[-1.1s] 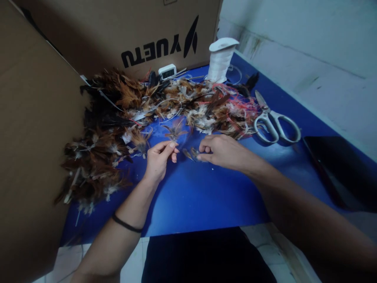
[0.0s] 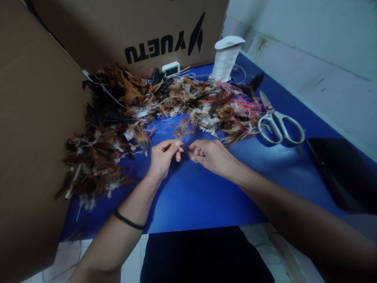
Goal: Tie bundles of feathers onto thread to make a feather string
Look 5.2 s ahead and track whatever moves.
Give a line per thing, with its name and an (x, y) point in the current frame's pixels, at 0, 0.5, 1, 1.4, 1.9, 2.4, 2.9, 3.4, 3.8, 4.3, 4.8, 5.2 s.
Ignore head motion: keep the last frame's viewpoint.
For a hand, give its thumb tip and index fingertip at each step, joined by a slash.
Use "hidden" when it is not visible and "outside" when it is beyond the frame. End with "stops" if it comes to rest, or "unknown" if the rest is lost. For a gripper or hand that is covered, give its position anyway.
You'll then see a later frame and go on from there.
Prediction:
small brown feather bundle: (181, 132) (181, 132) (181, 132) (183, 133) (187, 137) (188, 138) (187, 138) (184, 136) (179, 133) (187, 139) (190, 142) (190, 142)
small grey-brown feather: (188, 152) (187, 155) (186, 159) (190, 141) hidden hidden hidden hidden hidden hidden hidden hidden
left hand: (180, 142)/(183, 143) (181, 142)/(183, 143) (180, 142)/(183, 144) (181, 143)/(183, 145) (185, 145)/(186, 148) (186, 146)/(187, 152) (186, 146)/(187, 151) (181, 143)/(184, 147) (177, 140)/(178, 146) (185, 145)/(186, 151) stops
right hand: (194, 157)/(190, 151) (194, 158)/(194, 152) (196, 158)/(195, 161) (190, 147)/(195, 142) (189, 143)/(192, 139) (187, 143)/(190, 141) (185, 144)/(188, 142) (187, 144)/(188, 139) (192, 138)/(194, 136) (189, 140)/(195, 138) (189, 142)/(194, 140) (189, 143)/(192, 141)

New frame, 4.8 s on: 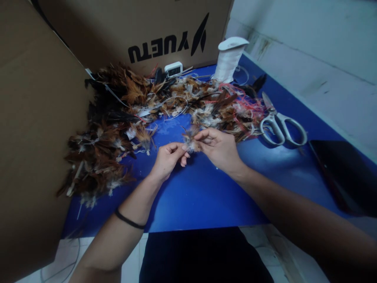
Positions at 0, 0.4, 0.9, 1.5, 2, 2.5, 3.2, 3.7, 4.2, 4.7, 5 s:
small brown feather bundle: (192, 141) (193, 142) (191, 143) (186, 137) (191, 140) (194, 141) (202, 142) (200, 144) (185, 138) (175, 131) (173, 128)
left hand: (189, 146)/(188, 154) (189, 146)/(188, 153) (189, 147)/(189, 152) (183, 143)/(185, 146) (188, 146)/(190, 150) (187, 149)/(189, 151) (192, 151)/(193, 157) (193, 153)/(192, 160) (181, 144)/(182, 150) (176, 138)/(175, 141) (173, 136)/(173, 139)
right hand: (191, 142)/(196, 140) (192, 143)/(195, 140) (193, 145)/(191, 148) (186, 151)/(191, 147) (190, 145)/(192, 150) (187, 153)/(191, 148) (193, 148)/(196, 150) (191, 153)/(195, 152) (200, 139)/(199, 134) (212, 125)/(206, 126) (195, 130)/(198, 129)

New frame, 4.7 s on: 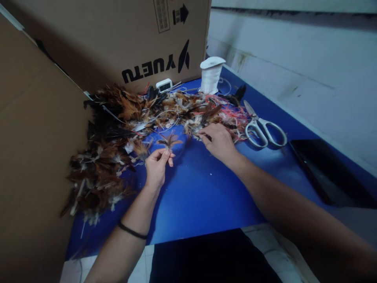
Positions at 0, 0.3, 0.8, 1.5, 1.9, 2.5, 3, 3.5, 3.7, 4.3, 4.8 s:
small brown feather bundle: (170, 143) (167, 141) (167, 140) (170, 142) (170, 142) (158, 141) (167, 143) (169, 142) (167, 141) (169, 142) (175, 145)
slender brown feather: hidden hidden (183, 133) (183, 151) (180, 152) (175, 149) (174, 150) (178, 157) (178, 157) (182, 154) hidden
left hand: (170, 150)/(170, 153) (168, 148)/(168, 151) (167, 148)/(168, 150) (170, 149)/(170, 151) (171, 150)/(170, 152) (161, 148)/(162, 151) (168, 148)/(168, 152) (170, 148)/(170, 152) (169, 148)/(168, 151) (171, 151)/(171, 153) (173, 151)/(173, 154)
right hand: (202, 134)/(198, 135) (188, 140)/(191, 138) (191, 137)/(191, 139) (194, 152)/(190, 152) (185, 153)/(183, 148) (183, 146)/(182, 148) (182, 147)/(177, 149) (187, 151)/(182, 151) (187, 154)/(182, 154) (183, 157)/(178, 156) (183, 152)/(182, 154)

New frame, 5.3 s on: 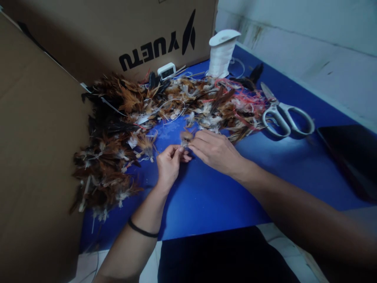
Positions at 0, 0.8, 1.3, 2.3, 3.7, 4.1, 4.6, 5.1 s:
small brown feather bundle: (186, 141) (187, 141) (186, 140) (186, 141) (202, 160) (202, 161) (203, 162) (186, 146)
left hand: (184, 146)/(184, 149) (186, 146)/(185, 151) (187, 148)/(186, 151) (182, 146)/(183, 150) (189, 160)/(193, 157) (189, 161)/(193, 157) (191, 161)/(194, 158) (181, 149)/(183, 154)
right hand: (192, 146)/(192, 149) (193, 145)/(189, 144) (190, 146)/(189, 145) (204, 140)/(206, 141) (207, 154)/(205, 158) (207, 156)/(206, 159) (207, 158)/(204, 160) (210, 123)/(214, 140)

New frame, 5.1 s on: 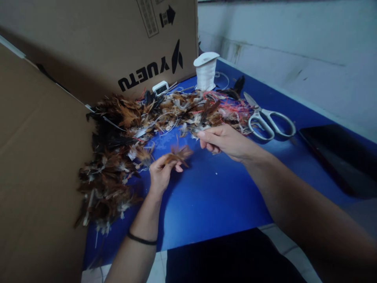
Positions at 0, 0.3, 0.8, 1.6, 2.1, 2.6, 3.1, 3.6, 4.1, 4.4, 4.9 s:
small brown feather bundle: (180, 156) (172, 151) (170, 146) (172, 146) (173, 144) (174, 145) (175, 145) (172, 143) (167, 144) (173, 146) (163, 144)
short red string: hidden hidden hidden hidden hidden hidden hidden (215, 24) (182, 145) (179, 152) (176, 152)
left hand: (175, 159)/(178, 163) (173, 157)/(175, 161) (174, 155)/(172, 157) (176, 156)/(174, 157) (175, 154)/(175, 156) (176, 154)/(176, 156) (175, 154)/(176, 156) (173, 153)/(174, 156) (170, 153)/(171, 154) (174, 153)/(175, 155) (167, 151)/(168, 153)
right hand: (196, 134)/(203, 148) (202, 123)/(207, 137) (269, 111)/(274, 108) (238, 133)/(235, 134) (232, 109)/(227, 111) unknown

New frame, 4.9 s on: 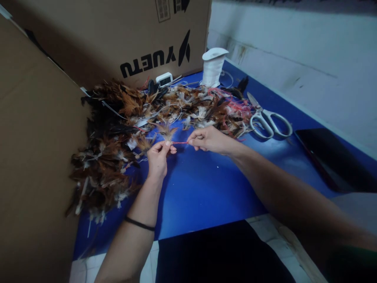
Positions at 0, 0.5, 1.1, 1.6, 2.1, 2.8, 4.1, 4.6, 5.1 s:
small brown feather bundle: (167, 134) (163, 133) (175, 136) (176, 136) (177, 136) (176, 136) (157, 133) (171, 136) (172, 136)
short red string: (180, 143) (180, 142) (190, 150) (191, 154) (187, 158) (186, 156) (171, 146) (181, 151) (185, 158)
left hand: (172, 141)/(171, 144) (168, 140)/(167, 144) (178, 145)/(177, 147) (180, 146)/(178, 146) (181, 146)/(180, 148) (181, 146)/(179, 149) (164, 140)/(163, 143) (176, 144)/(175, 147) (176, 144)/(175, 146)
right hand: (189, 143)/(189, 145) (194, 142)/(192, 143) (184, 146)/(183, 147) (183, 149)/(183, 148) (183, 150)/(183, 150) (184, 150)/(183, 150) (222, 122)/(222, 132) (180, 150)/(179, 149) (187, 143)/(184, 147)

